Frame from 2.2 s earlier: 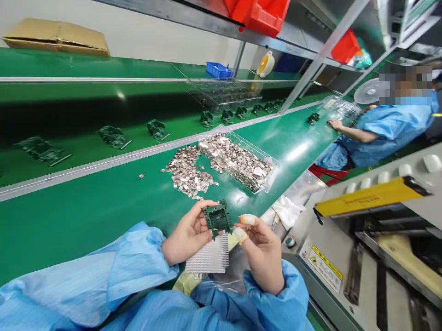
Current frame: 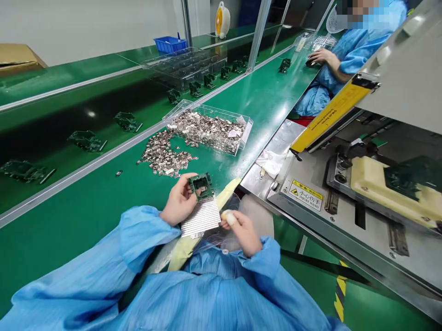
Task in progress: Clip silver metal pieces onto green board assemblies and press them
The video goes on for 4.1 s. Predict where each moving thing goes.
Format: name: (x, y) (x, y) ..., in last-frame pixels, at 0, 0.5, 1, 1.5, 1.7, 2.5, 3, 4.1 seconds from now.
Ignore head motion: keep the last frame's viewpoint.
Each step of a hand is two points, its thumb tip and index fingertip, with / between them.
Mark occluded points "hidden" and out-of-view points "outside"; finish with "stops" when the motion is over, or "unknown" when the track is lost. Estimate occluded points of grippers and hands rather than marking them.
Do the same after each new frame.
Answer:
green board assembly: (201, 187) (208, 191) (211, 189) (219, 193) (220, 195) (389, 257) (409, 218) (394, 204)
green board assembly: (414, 177) (414, 177) (414, 177) (414, 177) (414, 177) (414, 177) (398, 165) (276, 206)
left hand: (204, 192)/(200, 179) (207, 192)/(210, 179) (209, 188)/(205, 177) (207, 193)/(207, 180) (207, 196)/(208, 182) (381, 211)/(385, 163) (409, 180)/(392, 156) (275, 218)/(283, 197)
right hand: (226, 213)/(223, 220) (221, 224)/(223, 233) (237, 210)/(232, 209) (217, 195)/(211, 192) (212, 194)/(213, 194) (422, 264)/outside outside outside

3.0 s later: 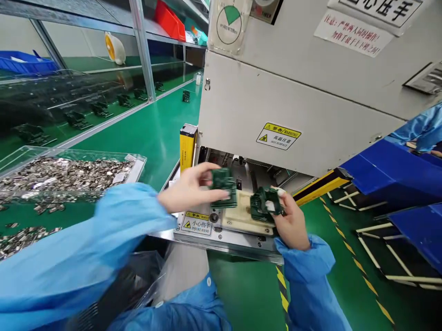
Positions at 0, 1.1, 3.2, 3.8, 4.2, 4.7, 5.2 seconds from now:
green board assembly: (266, 204) (250, 199) stops
green board assembly: (224, 188) (167, 252) outside stops
small silver metal piece: hidden hidden hidden hidden hidden outside (14, 294)
left hand: (226, 200)/(224, 179) (161, 270)/(176, 234) outside outside outside outside outside
right hand: (268, 205)/(270, 192) (304, 245)/(306, 244) (71, 224)/(73, 222) (52, 212)/(50, 214) (52, 214)/(49, 214) outside (13, 314)/(16, 294)

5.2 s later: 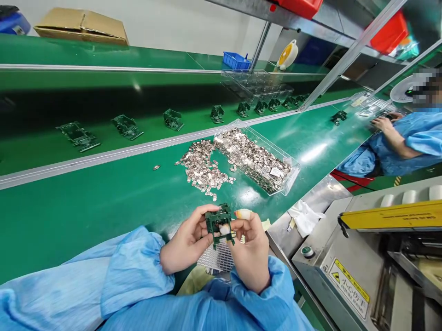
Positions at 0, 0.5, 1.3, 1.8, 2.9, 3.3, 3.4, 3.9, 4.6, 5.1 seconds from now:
green board assembly: (220, 223) (220, 231) (220, 247) (226, 259) (237, 228) (238, 233) (240, 234) (246, 241) (257, 259) outside
left hand: (219, 235)/(220, 212) (213, 233)/(218, 219) (218, 248)/(223, 230) (226, 264)/(227, 244) (242, 235)/(238, 217) (240, 235)/(238, 220) (239, 237)/(239, 222) (236, 242)/(243, 227) (257, 264)/(256, 241) outside
right hand: (228, 231)/(234, 221) (224, 233)/(232, 225) (222, 249)/(234, 240) (226, 260)/(239, 255) (237, 269)/(236, 272) (263, 263)/(259, 258) (259, 255)/(256, 251) (243, 245)/(242, 245) (263, 278)/(275, 245) unknown

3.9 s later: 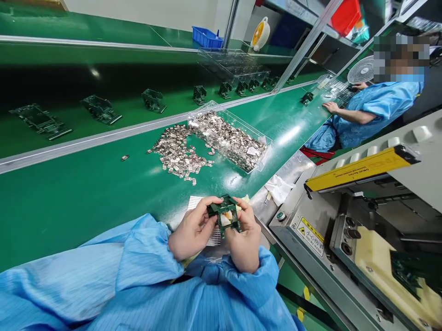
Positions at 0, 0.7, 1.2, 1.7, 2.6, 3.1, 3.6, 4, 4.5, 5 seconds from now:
green board assembly: (418, 279) (418, 279) (418, 279) (358, 233) (274, 241) (198, 76) (187, 93) stops
green board assembly: (225, 214) (264, 250) outside (417, 280) hidden hidden hidden hidden hidden hidden
green board assembly: (153, 100) (153, 100) (153, 100) (153, 100) (153, 100) (157, 92) (161, 83) (126, 166) (123, 182) (204, 188)
small silver metal piece: hidden hidden hidden hidden hidden hidden hidden hidden (212, 165) (220, 197)
left hand: (216, 217)/(222, 203) (234, 231)/(234, 212) (398, 297)/(410, 255) (388, 258)/(375, 216) (277, 250)/(286, 232) (208, 83)/(197, 71) (176, 96)/(165, 84) (142, 176)/(133, 151) (140, 192)/(127, 166) (213, 204)/(203, 179)
right hand: (223, 218)/(222, 218) (240, 242)/(250, 212) outside (439, 303)/outside unknown

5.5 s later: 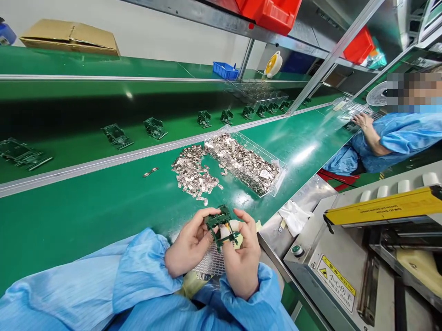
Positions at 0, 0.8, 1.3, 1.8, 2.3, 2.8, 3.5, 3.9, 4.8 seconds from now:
green board assembly: hidden hidden hidden hidden outside outside outside outside (282, 283)
green board assembly: (222, 227) (230, 256) (240, 230) (236, 228) (237, 231) (242, 241) hidden outside outside
left hand: (218, 229)/(220, 214) (225, 256)/(229, 238) (233, 233)/(236, 215) (234, 233)/(235, 216) (234, 235)/(236, 219) (232, 242)/(239, 227) outside outside (287, 272)/(296, 251)
right hand: (227, 236)/(223, 233) (229, 252)/(238, 254) (230, 265)/(225, 276) (241, 274)/(236, 268) (251, 246)/(246, 243) (238, 238)/(244, 228) unknown

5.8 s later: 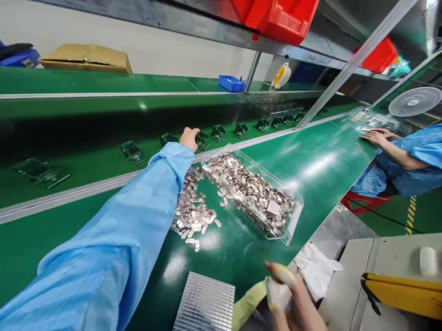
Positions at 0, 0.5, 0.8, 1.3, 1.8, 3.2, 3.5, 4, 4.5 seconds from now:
green board assembly: (168, 140) (171, 137) (146, 252) (119, 265) (191, 299) (196, 330) outside (227, 286) (232, 291)
small silver metal piece: hidden hidden hidden (196, 330) outside hidden hidden hidden hidden
left hand: (194, 143)/(199, 131) (179, 143)/(176, 135) (159, 260)/(166, 222) (133, 280)/(97, 235) outside/(190, 288) outside/(197, 313) outside (227, 310)/(229, 280) (236, 316)/(235, 281)
right hand: (261, 271)/(257, 257) (223, 210)/(217, 206) (225, 223)/(217, 216) outside/(193, 323) outside outside outside outside outside

